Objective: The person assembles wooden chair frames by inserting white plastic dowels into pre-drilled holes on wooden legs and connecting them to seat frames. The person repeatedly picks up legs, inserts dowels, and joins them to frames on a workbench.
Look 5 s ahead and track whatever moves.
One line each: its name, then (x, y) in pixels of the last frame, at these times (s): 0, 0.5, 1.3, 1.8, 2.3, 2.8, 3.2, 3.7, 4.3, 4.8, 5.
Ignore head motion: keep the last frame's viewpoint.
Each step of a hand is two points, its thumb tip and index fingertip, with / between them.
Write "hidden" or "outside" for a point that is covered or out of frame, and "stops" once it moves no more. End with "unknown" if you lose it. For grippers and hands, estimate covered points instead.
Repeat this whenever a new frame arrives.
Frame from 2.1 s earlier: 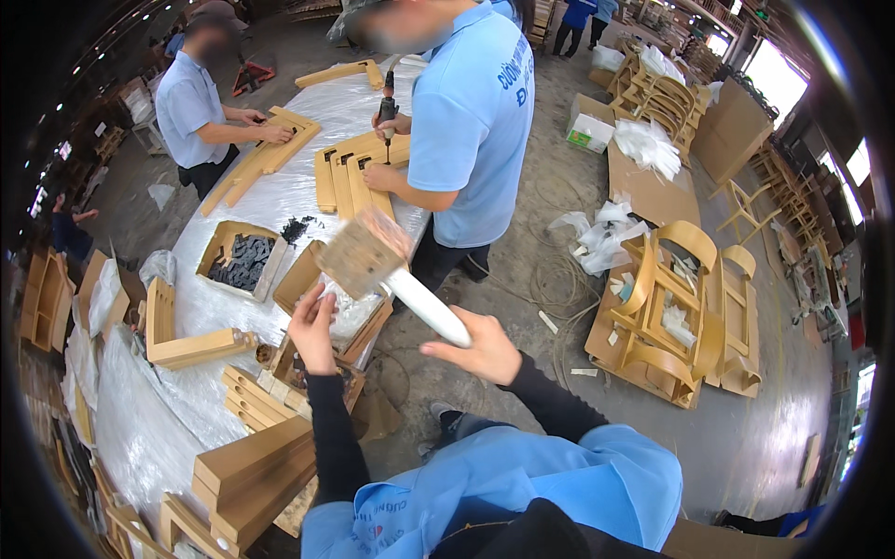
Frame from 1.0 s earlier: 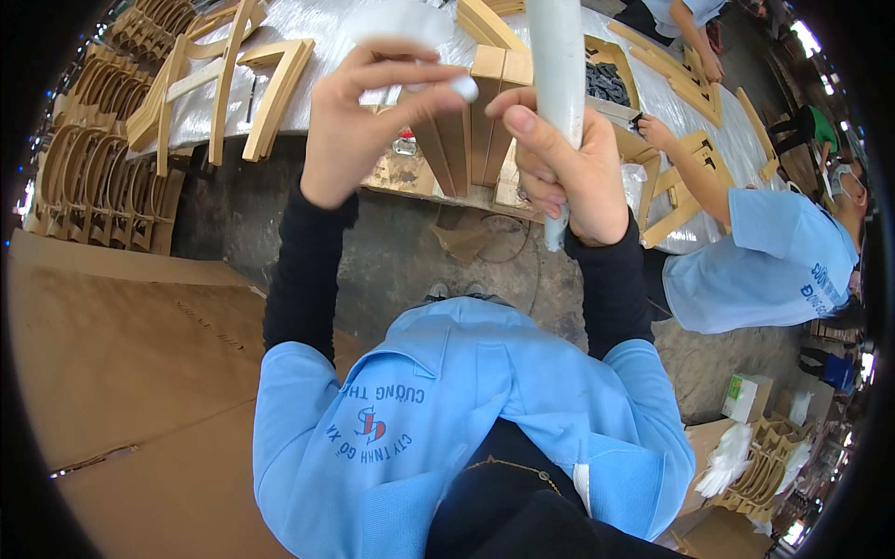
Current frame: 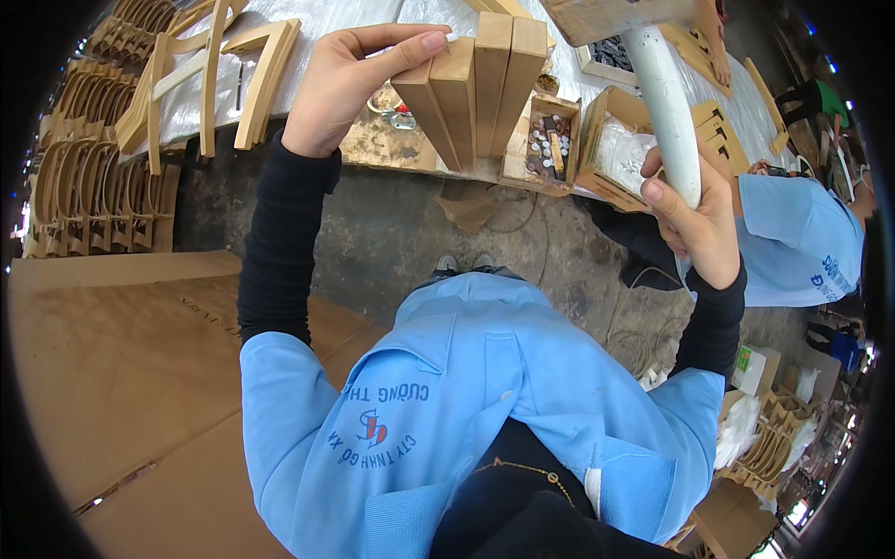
wooden mallet with white handle: (647, 59) (662, 43) (577, 61) (755, 59) (723, 160) (677, 243) (672, 233) (717, 146) (605, 29) (648, 28) (669, 46)
small white plastic plug: (447, 36) (452, 40) (450, 50) stops
small white plastic plug: hidden hidden hidden hidden hidden hidden hidden (678, 180) (566, 88) (500, 9) (503, 7)
left hand: (436, 49)/(439, 40) (437, 52)/(443, 39) (483, 110)/(458, 60) (483, 114)/(465, 56) (618, 183)/(628, 181) (619, 173)/(616, 174) (617, 174)/(610, 167) (649, 178)/(652, 168) (525, 111)/(540, 70) (478, 21)/(478, 14) (485, 21)/(482, 14)
right hand: (645, 180)/(648, 170) (693, 141)/(695, 106) (713, 150)/(704, 98) (798, 173)/(806, 119) (706, 229)/(688, 221) (662, 287)/(648, 290) (660, 281)/(646, 278) (659, 202)/(660, 193) (553, 94)/(542, 99) (602, 123)/(587, 108) (625, 138)/(611, 121)

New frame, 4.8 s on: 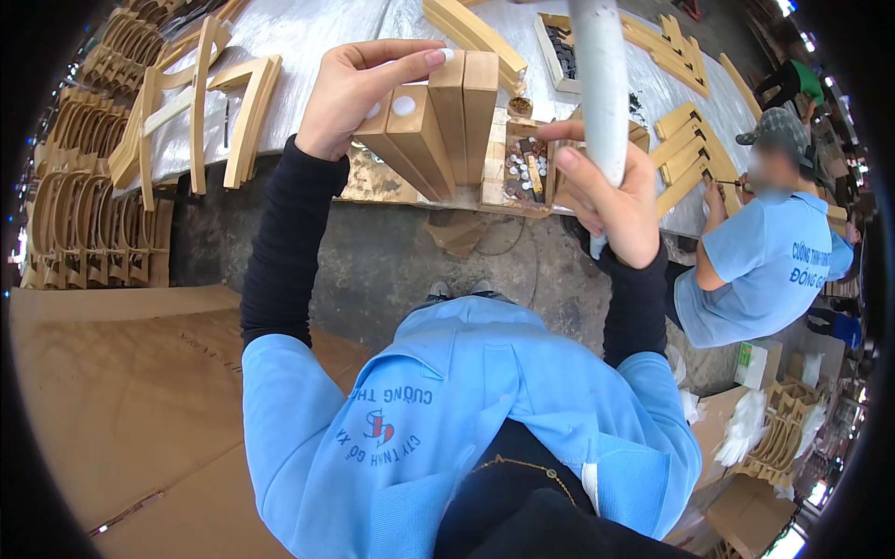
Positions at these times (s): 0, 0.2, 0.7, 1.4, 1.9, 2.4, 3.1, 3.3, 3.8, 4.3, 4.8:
wooden mallet with white handle: (598, 49) (624, 63) (620, 40) (609, 35) (586, 26) (606, 35) (631, 50) (704, 126) (683, 261) (671, 262) (663, 287)
small white plastic plug: (446, 55) (448, 54) (448, 53) (452, 53) (443, 74) stops
left hand: (433, 63)/(436, 53) (439, 63)/(439, 54) (438, 62)/(438, 56) (439, 62)/(439, 57) (429, 92)/(414, 40) (453, 113)/(367, 14) (453, 109)/(341, 22) (563, 240)/(535, 224) (591, 184)/(591, 183) (581, 181)/(579, 172) (583, 180)/(581, 174)
right hand: (557, 155)/(544, 139) (584, 164)/(572, 147) (670, 140)/(655, 127) (667, 125)/(667, 94) (688, 102)/(687, 64) unknown

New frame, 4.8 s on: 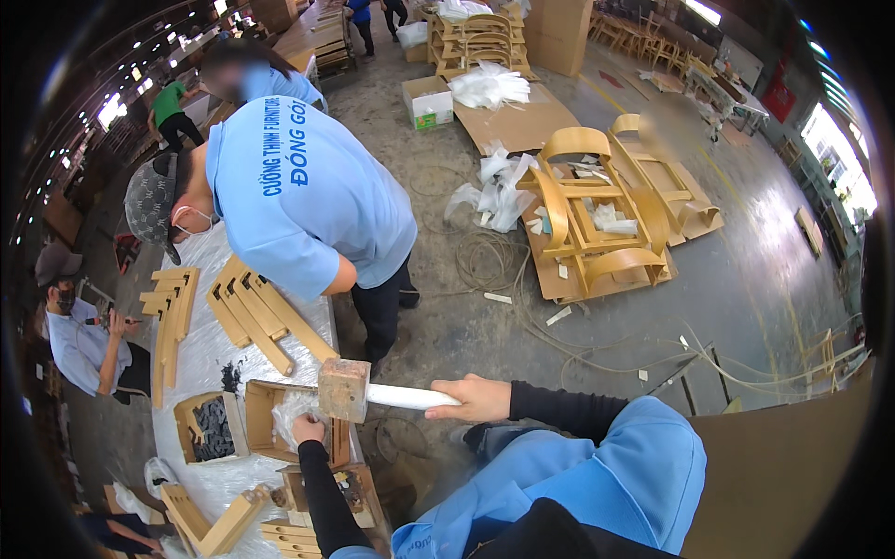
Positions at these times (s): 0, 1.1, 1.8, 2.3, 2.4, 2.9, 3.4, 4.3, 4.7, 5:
wooden mallet with white handle: (373, 394) (384, 401) (294, 392) (300, 511) (298, 503) (292, 496) (210, 532) (153, 508) (142, 461) (235, 502)
left hand: (318, 421)/(314, 422) (310, 403)/(303, 406) (315, 555)/(293, 558) outside outside outside outside outside outside outside
right hand: (427, 416)/(437, 406) (434, 423)/(448, 419) (351, 431)/(364, 431) (364, 533)/(352, 523) (364, 529)/(352, 519) (356, 523)/(368, 510) (283, 551)/(259, 516) (206, 535)/(166, 524) (175, 461)/(148, 468) (243, 470)/(211, 447)

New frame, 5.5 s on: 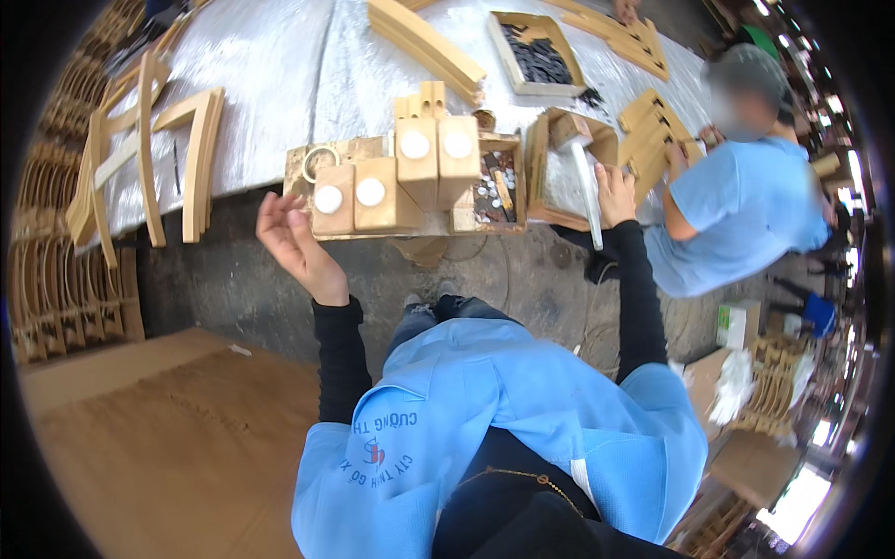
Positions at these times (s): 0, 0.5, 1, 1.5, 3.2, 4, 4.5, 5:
bunch of four L-shaped wooden legs: (410, 175) (375, 150) (378, 127) (447, 165) (338, 113) (326, 63) (381, 41) (387, 45)
small white plastic plug: (371, 191) (380, 196) (370, 164) (481, 175) hidden hidden hidden hidden
small white plastic plug: (414, 145) (418, 144) (401, 136) (522, 170) hidden hidden hidden hidden
small white plastic plug: (457, 144) (451, 136) (431, 120) (560, 162) hidden hidden hidden hidden
red-handled toggle clamp lever: hidden (365, 178) (296, 186) stops
left hand: (300, 214)/(277, 201) (368, 175)/(358, 159) (293, 168)/(277, 159) (423, 185)/(412, 149) (281, 118)/(301, 133) (290, 44)/(302, 46) (358, 6)/(354, 21) (343, 17)/(343, 26)
right hand: (594, 167)/(602, 163) (538, 69)/(353, 174) (464, 81)/(317, 160) (434, 169)/(429, 147) (312, 95)/(331, 99) (345, 78)/(357, 61) (443, 20)/(449, 21) (439, 45)/(447, 47)

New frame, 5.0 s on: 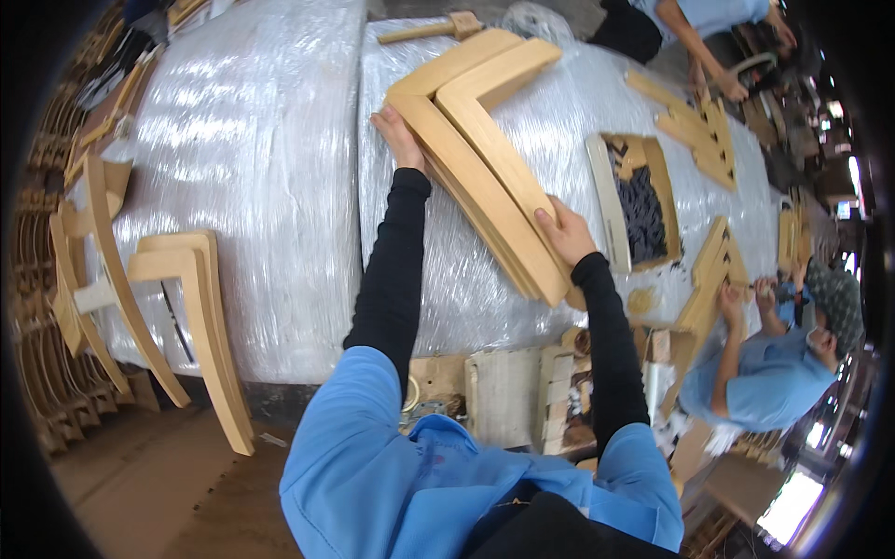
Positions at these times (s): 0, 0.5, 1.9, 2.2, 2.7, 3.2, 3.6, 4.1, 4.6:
bunch of four L-shaped wooden legs: (447, 161) (486, 210) stops
bunch of four L-shaped wooden legs: (207, 307) (207, 307) (246, 315) (263, 341) (682, 554) (572, 521) (561, 522) (557, 528) (557, 528)
red-handled toggle clamp lever: (372, 416) (372, 416) (372, 416) (372, 416) (372, 416) (372, 416) (372, 416) (373, 426) (438, 433)
left hand: (383, 113)/(377, 113) (259, 411)/(248, 437) (251, 408)/(191, 379) (283, 471)/(193, 446) outside outside outside (357, 419)/(332, 404) (422, 395)/(421, 397)
right hand: (542, 210)/(543, 198) (439, 307)/(435, 298) (238, 442)/(180, 362) (265, 537)/(195, 470) outside outside outside outside (601, 425)/(599, 412)

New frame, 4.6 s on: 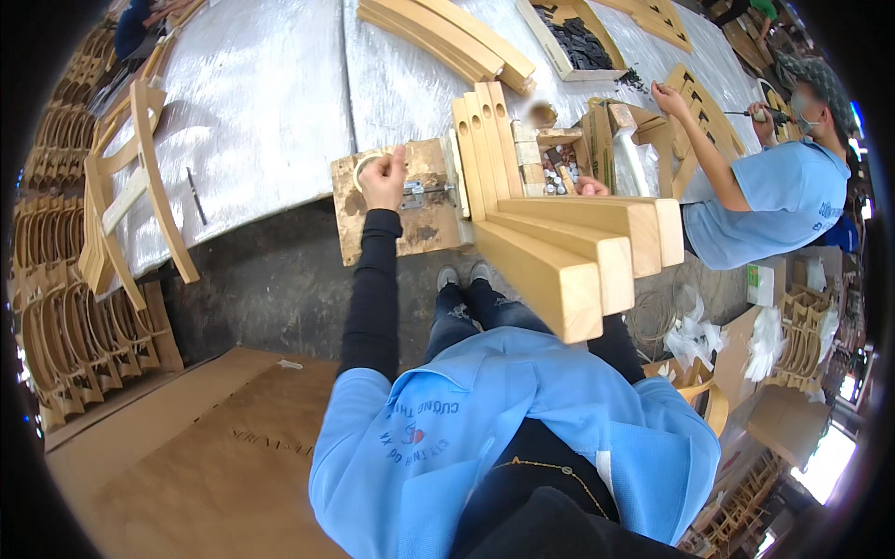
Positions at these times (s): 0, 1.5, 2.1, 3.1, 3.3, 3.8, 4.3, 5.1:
wooden mallet with white handle: (626, 140) (626, 140) (645, 143) (713, 202) (731, 203) (737, 223) (738, 219) (726, 210)
small white plastic plug: hidden hidden hidden hidden hidden (689, 327) (561, 308) (555, 266)
left hand: (391, 156)/(396, 174) (446, 152)/(423, 123) (609, 254)/(617, 256) (631, 173)/(630, 170) (663, 180)/(659, 172) (674, 334)/(685, 312) (566, 328)/(563, 288) (560, 298)/(551, 242)
right hand: (585, 185)/(582, 180) (544, 206)/(552, 207) (646, 195)/(655, 195) (692, 260)/(695, 252) (700, 262)/(704, 253) (697, 325)/(683, 308) (691, 354)/(672, 294) (750, 330)/(740, 290)

